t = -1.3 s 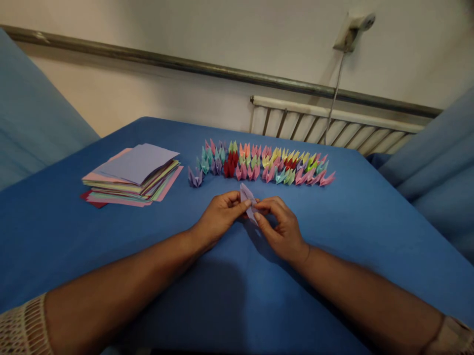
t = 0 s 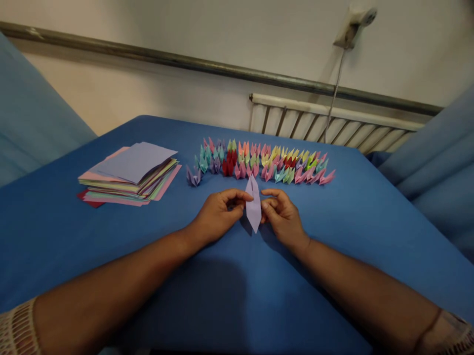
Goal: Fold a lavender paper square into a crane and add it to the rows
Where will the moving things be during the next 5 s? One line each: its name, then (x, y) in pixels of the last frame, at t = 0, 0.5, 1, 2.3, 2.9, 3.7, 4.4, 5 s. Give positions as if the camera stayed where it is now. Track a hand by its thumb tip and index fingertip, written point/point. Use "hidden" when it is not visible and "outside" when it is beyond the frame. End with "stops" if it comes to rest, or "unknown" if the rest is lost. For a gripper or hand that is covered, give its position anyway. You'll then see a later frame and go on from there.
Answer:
left hand: (249, 206)/(252, 201) (254, 207)/(249, 210) (255, 212)/(247, 198) (260, 216)/(252, 212) (254, 214)/(252, 209) (260, 215)/(249, 208) stops
right hand: (262, 203)/(261, 195) (256, 207)/(260, 210) (255, 206)/(259, 209) (259, 204)/(262, 217) (259, 211)/(259, 213) (258, 206)/(260, 209) (259, 209)/(260, 211) (259, 208)/(257, 215)

